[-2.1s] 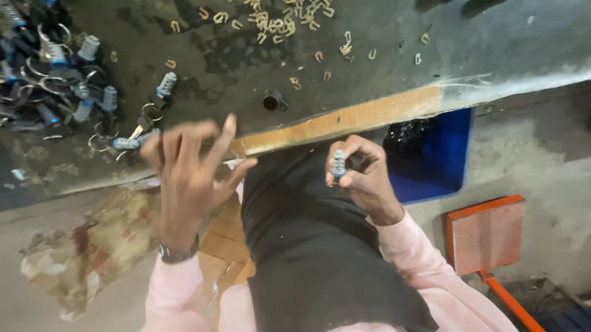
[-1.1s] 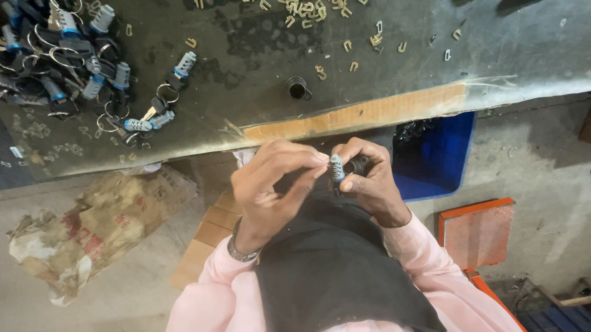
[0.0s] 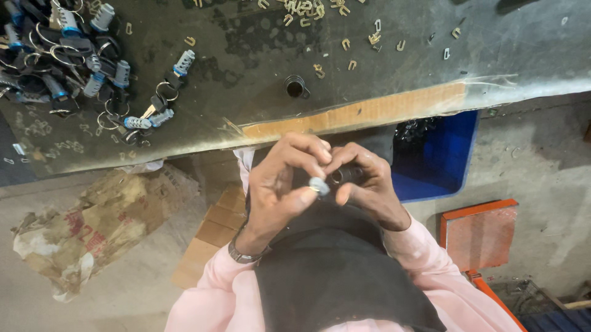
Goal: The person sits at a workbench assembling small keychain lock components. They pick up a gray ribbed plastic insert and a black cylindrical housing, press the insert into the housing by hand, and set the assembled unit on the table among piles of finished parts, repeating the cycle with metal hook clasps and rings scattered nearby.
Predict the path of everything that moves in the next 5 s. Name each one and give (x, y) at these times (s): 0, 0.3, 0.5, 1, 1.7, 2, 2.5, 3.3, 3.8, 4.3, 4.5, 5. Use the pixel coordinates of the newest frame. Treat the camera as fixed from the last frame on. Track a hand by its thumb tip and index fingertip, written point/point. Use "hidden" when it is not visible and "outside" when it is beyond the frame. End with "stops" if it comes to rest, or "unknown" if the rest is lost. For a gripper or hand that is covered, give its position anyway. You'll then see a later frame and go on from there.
gray ribbed lock insert with key: (319, 186) (284, 172) (317, 168) (320, 166) (325, 175) (337, 171) (340, 178) (343, 187) (315, 165) (333, 175) (342, 178) (347, 170)
black cylindrical housing: (347, 175) (355, 162) (359, 169) (368, 157) (371, 171) (363, 176) (352, 176) (371, 183) (379, 165) (375, 142) (373, 130) (367, 92)
left hand: (316, 190)/(319, 171) (281, 172)/(284, 164) (295, 168)/(317, 157) (309, 178)/(324, 183) (315, 178)/(322, 191) (330, 174)/(321, 173) (332, 182)/(331, 175) (332, 179)/(334, 195) (301, 165)/(310, 178) (318, 179)/(330, 192) (326, 183)/(339, 197) (319, 175)/(341, 197)
right hand: (331, 200)/(331, 171) (372, 165)/(347, 152) (378, 157)/(363, 150) (385, 159)/(370, 145) (390, 160)/(385, 150) (373, 157)/(377, 153) (346, 155)/(351, 166) (371, 159)/(372, 170) (372, 154)/(366, 150) (383, 165)/(381, 168) (394, 177)/(383, 180) (348, 110)/(339, 88)

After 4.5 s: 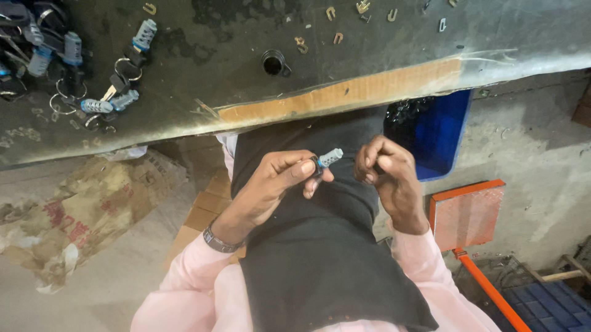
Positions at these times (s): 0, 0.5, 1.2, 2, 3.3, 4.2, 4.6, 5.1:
gray ribbed lock insert with key: (328, 160) (333, 150) (338, 140) (338, 131) (347, 137) (473, 150) (427, 143) (410, 138)
black cylindrical housing: (363, 108) (355, 64) (332, 79) (330, 83) (345, 51) (336, 53) stops
left hand: (311, 165)/(325, 180) (302, 157)/(326, 181) (305, 145)/(330, 176) (304, 135)/(330, 170) (316, 141)/(330, 174) (349, 172)/(357, 162) (338, 170)/(357, 159) (283, 142)/(263, 137)
right hand: (384, 157)/(373, 161) (333, 82)/(322, 56) (301, 83)/(302, 65) (296, 85)/(296, 67) (321, 71)/(349, 7) (463, 166)/(456, 133) (422, 154)/(417, 127) (400, 151)/(395, 123)

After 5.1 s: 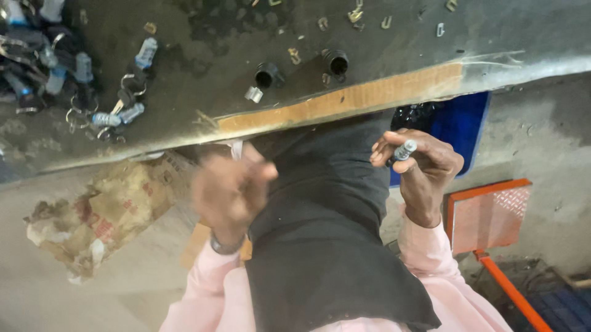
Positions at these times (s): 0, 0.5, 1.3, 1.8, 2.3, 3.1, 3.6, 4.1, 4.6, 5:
gray ribbed lock insert with key: (404, 151) (381, 152) (348, 161) (331, 165) (319, 165) (312, 161) (316, 170) (296, 187) (305, 174) (305, 167)
black cylindrical housing: hidden hidden hidden hidden hidden hidden hidden outside outside (388, 151)
left hand: (277, 155)/(256, 152) (297, 136)/(314, 117) (306, 172)/(311, 166) (305, 174)/(303, 165) (300, 167)/(290, 161) (300, 161)/(291, 157) (308, 178)/(314, 160) (306, 201)/(308, 184) (294, 178)/(318, 161) (295, 171)/(307, 172)
right hand: (394, 164)/(389, 135) (368, 162)/(370, 137) (344, 176)/(338, 158) (337, 181)/(339, 160) (328, 179)/(328, 162) (321, 176)/(322, 160) (313, 186)/(329, 172) outside outside (423, 156)/(393, 134)

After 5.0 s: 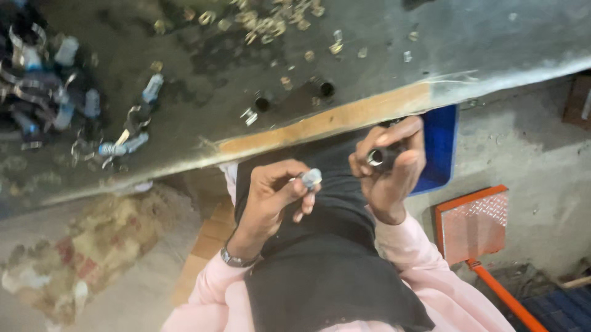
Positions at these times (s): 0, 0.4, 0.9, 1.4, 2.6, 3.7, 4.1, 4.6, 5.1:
black cylindrical housing: (322, 89) (322, 89) (322, 89) (322, 89) (323, 148) (234, 120) (205, 102) stops
black cylindrical housing: (384, 157) (337, 175) (335, 175) (354, 189) hidden hidden hidden hidden hidden
black cylindrical housing: (263, 101) (263, 101) (263, 101) (263, 101) (263, 101) (263, 101) (265, 97) (309, 133) (304, 150)
small silver metal latch: (249, 116) (249, 116) (249, 116) (249, 116) (257, 151) hidden hidden hidden hidden
left hand: (301, 182)/(311, 184) (300, 179)/(295, 173) (312, 184)/(314, 180) (331, 202)/(336, 186) (245, 164)/(249, 142) (229, 140)/(209, 128) (156, 58)/(119, 35) unknown
right hand: (415, 157)/(386, 143) (345, 155)/(345, 159) (331, 155)/(337, 169) (363, 167)/(367, 178) (304, 162)/(310, 130) (276, 159)/(294, 119) (259, 111)/(263, 79) (304, 146)/(295, 119) (299, 160)/(300, 134)

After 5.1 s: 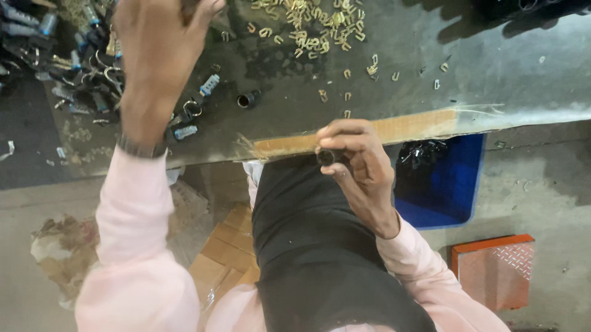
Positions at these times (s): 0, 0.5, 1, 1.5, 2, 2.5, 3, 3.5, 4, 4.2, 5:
black cylindrical housing: (327, 157) (316, 150) (306, 160) (297, 152) (270, 49) (270, 49) (304, 37) (315, 84) (302, 152) (303, 148) (303, 145)
small silver metal latch: hidden (286, 159) (295, 163) (285, 106) (275, 48) (275, 48) (285, 62) (296, 78) (290, 152) (281, 153) (283, 158)
right hand: (321, 165)/(326, 141) (312, 157)/(320, 136) (305, 166)/(313, 147) (295, 163)/(309, 135) (324, 125)/(339, 107) (316, 85)/(334, 58) (298, 45)/(305, 17) (301, 85)/(309, 67) (294, 163)/(305, 141) (294, 161)/(305, 131) (292, 150)/(307, 130)

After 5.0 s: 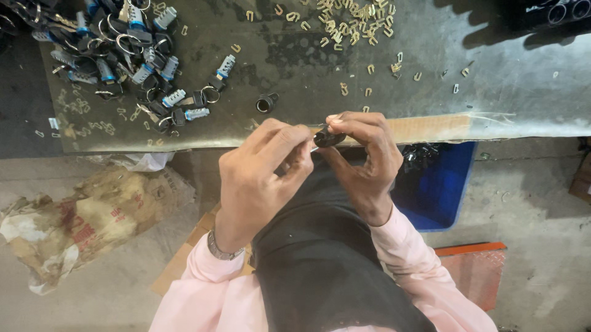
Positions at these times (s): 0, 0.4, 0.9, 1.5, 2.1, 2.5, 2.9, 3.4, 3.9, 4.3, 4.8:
black cylindrical housing: (329, 136) (329, 133) (327, 128) (273, 104) stops
gray ribbed lock insert with key: (224, 68) (224, 68) (224, 68) (228, 64) (325, 166) (393, 198) (371, 176) (353, 176) (349, 178) (347, 175) (328, 211)
small brass U-shaped clip: (366, 109) (366, 109) (366, 109) (366, 109) (366, 109) (368, 112) (335, 172) (344, 170) (348, 170) hidden hidden
left hand: (309, 146)/(308, 137) (312, 141)/(313, 129) (332, 149)/(321, 106) (253, 71)/(225, 43) (313, 171)/(295, 143) (368, 152)/(369, 112) (337, 176)/(339, 162) (341, 170)/(339, 160) (343, 171)/(344, 161) (341, 175)/(348, 164) (327, 213)/(324, 188)
right hand: (315, 142)/(338, 121) (314, 142)/(335, 121) (311, 136)/(343, 107) (334, 125)/(361, 106) (320, 171)/(317, 140) (378, 191)/(369, 186) (372, 187)/(362, 163) (358, 186)/(360, 170) (350, 188)/(360, 176) (345, 187)/(360, 174) (332, 210)/(341, 185)

